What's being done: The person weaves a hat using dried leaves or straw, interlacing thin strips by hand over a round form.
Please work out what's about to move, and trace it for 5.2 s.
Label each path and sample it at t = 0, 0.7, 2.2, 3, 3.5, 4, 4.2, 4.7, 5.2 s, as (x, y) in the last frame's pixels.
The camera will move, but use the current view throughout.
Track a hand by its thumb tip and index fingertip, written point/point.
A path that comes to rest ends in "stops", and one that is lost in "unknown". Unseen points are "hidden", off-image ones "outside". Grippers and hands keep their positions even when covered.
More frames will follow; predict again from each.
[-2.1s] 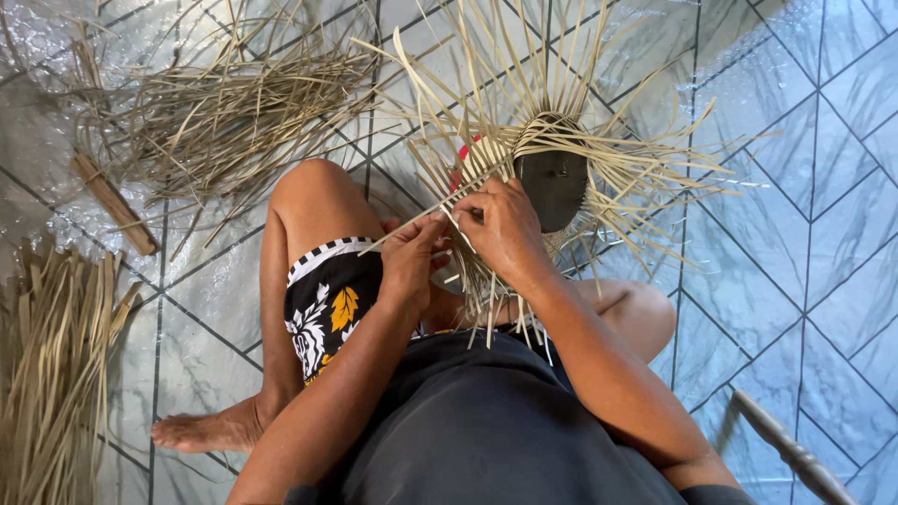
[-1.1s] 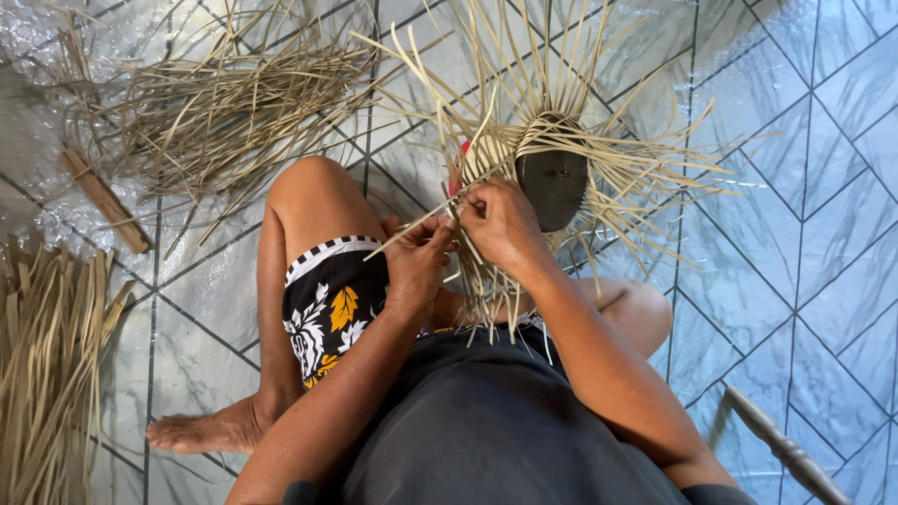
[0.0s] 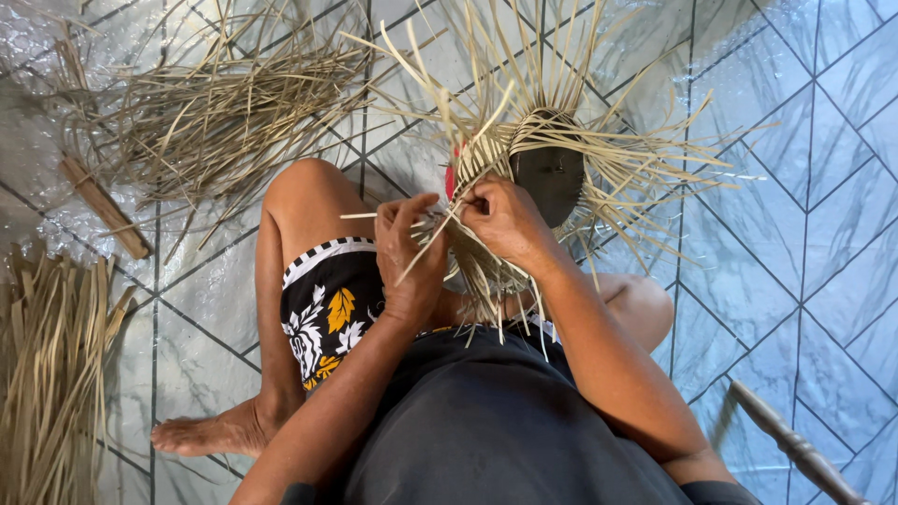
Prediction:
partly woven straw hat on a round form: (512, 187) (518, 191) (533, 202) (529, 201) (530, 185) (532, 184) (534, 177) (530, 180) (525, 184)
left hand: (445, 224)/(437, 204) (442, 212)/(446, 206) (441, 201)/(437, 206) (420, 227)/(429, 226) (445, 203)/(453, 200) (459, 186)/(466, 205) (459, 181)/(463, 206) (426, 177)/(418, 203) (414, 197)/(415, 211)
right hand: (461, 210)/(470, 215) (514, 207)/(502, 208) (567, 211)/(572, 217) (565, 208)/(551, 196) (478, 238)/(454, 223) (485, 176)/(476, 171) (444, 194)/(435, 195) (383, 222)/(378, 222) (363, 227)/(367, 233)

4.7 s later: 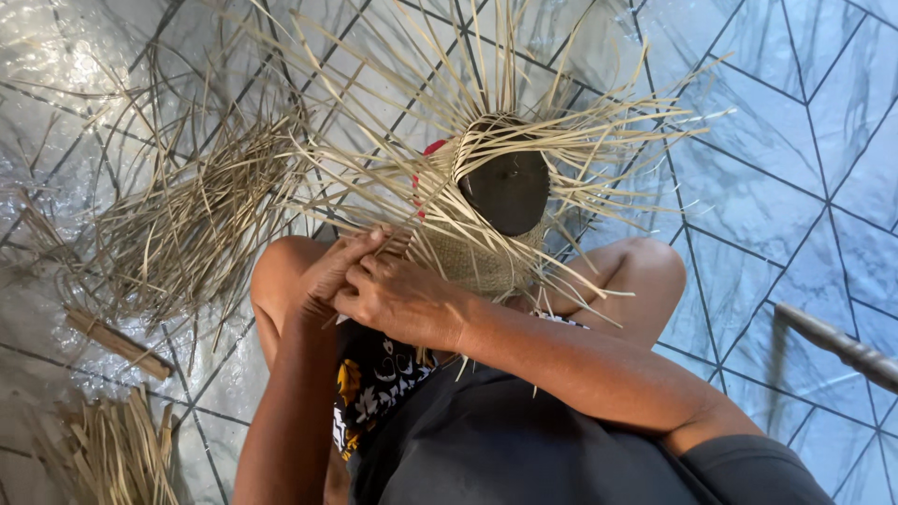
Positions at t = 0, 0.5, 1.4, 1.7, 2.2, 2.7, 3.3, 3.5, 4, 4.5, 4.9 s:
partly woven straw hat on a round form: (485, 199) (483, 202) (473, 216) (469, 214) (466, 224) (472, 219) stops
left hand: (385, 228)/(386, 256) (382, 248)/(388, 260) (400, 253)/(399, 242) (400, 253)/(400, 247) (400, 265)/(406, 277) (401, 249)/(405, 254) (402, 258)/(409, 249) (402, 250)/(413, 247) (397, 247)/(411, 244) (388, 247)/(392, 241) (388, 244)/(392, 241)
right hand: (352, 296)/(348, 297) (336, 307)/(341, 311) (479, 240)/(452, 203) (418, 249)/(402, 238) (388, 257)/(388, 241) (396, 248)/(410, 243) (397, 247)/(393, 242) (414, 258)/(407, 263) (402, 237)/(400, 231) (386, 245)/(383, 228) (401, 245)/(383, 227)

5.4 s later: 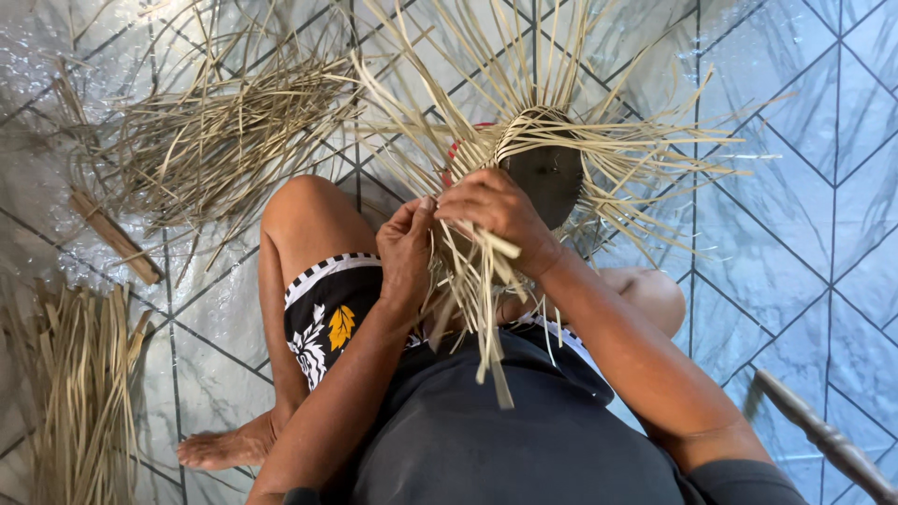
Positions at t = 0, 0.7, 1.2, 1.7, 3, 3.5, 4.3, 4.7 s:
left hand: (429, 202)/(440, 206) (432, 203)/(441, 211) (430, 200)/(436, 202) (435, 197)/(445, 213) (438, 189)/(444, 213) (447, 195)/(458, 203) (444, 187)/(449, 201) (480, 178)/(452, 225)
right hand: (444, 219)/(436, 210) (427, 208)/(431, 198) (429, 182)/(445, 185) (455, 218)/(450, 218) (457, 210)/(451, 210) (426, 161)/(409, 137) (467, 215)/(455, 213) (473, 191)/(468, 186)

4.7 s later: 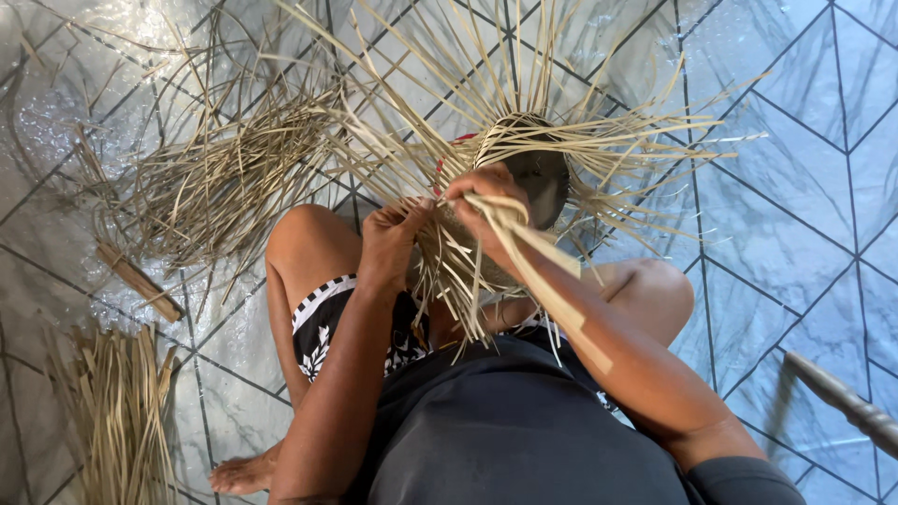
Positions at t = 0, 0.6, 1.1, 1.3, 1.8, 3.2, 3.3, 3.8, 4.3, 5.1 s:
left hand: (449, 190)/(427, 238) (432, 194)/(422, 235) (432, 192)/(434, 228) (434, 188)/(426, 233) (432, 192)/(412, 238) (438, 192)/(431, 223) (432, 191)/(422, 230) (453, 177)/(441, 219) (443, 179)/(436, 217) (439, 184)/(442, 197)
right hand: (452, 201)/(447, 197) (411, 187)/(418, 192) (448, 226)/(442, 215) (451, 226)/(444, 219) (397, 180)/(399, 172) (436, 197)/(442, 194) (432, 187)/(439, 184) (445, 194)/(441, 167) (457, 212)/(448, 200) (442, 172)/(436, 169)

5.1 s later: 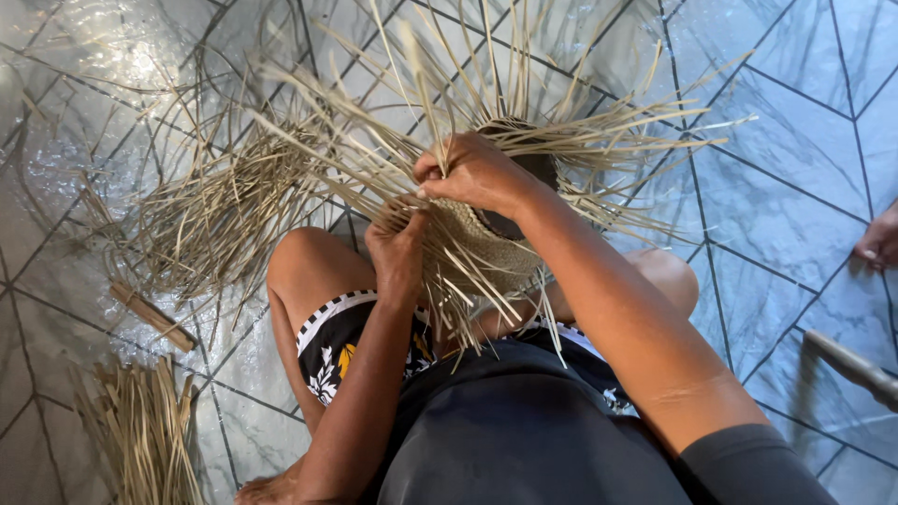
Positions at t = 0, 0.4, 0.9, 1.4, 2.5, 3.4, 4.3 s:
right hand: (423, 190)/(418, 187) (454, 221)/(450, 214) (411, 179)/(417, 179) (425, 194)/(429, 185) (448, 196)/(445, 188) (409, 176)/(423, 181) (449, 208)/(449, 199)

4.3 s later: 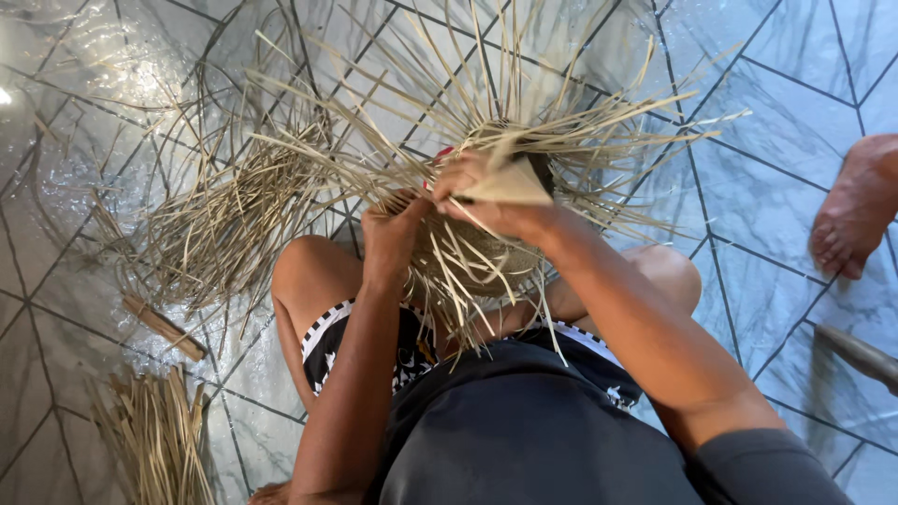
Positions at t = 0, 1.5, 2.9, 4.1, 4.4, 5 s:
left hand: (433, 199)/(430, 208) (447, 192)/(439, 205) (453, 183)/(443, 201) (441, 188)/(439, 192) (454, 190)/(441, 193) (449, 184)/(440, 183)
right hand: (442, 209)/(442, 201) (445, 204)/(449, 194) (458, 203)/(448, 188) (411, 163)/(411, 153) (437, 160)/(451, 161) (436, 166)/(443, 171)

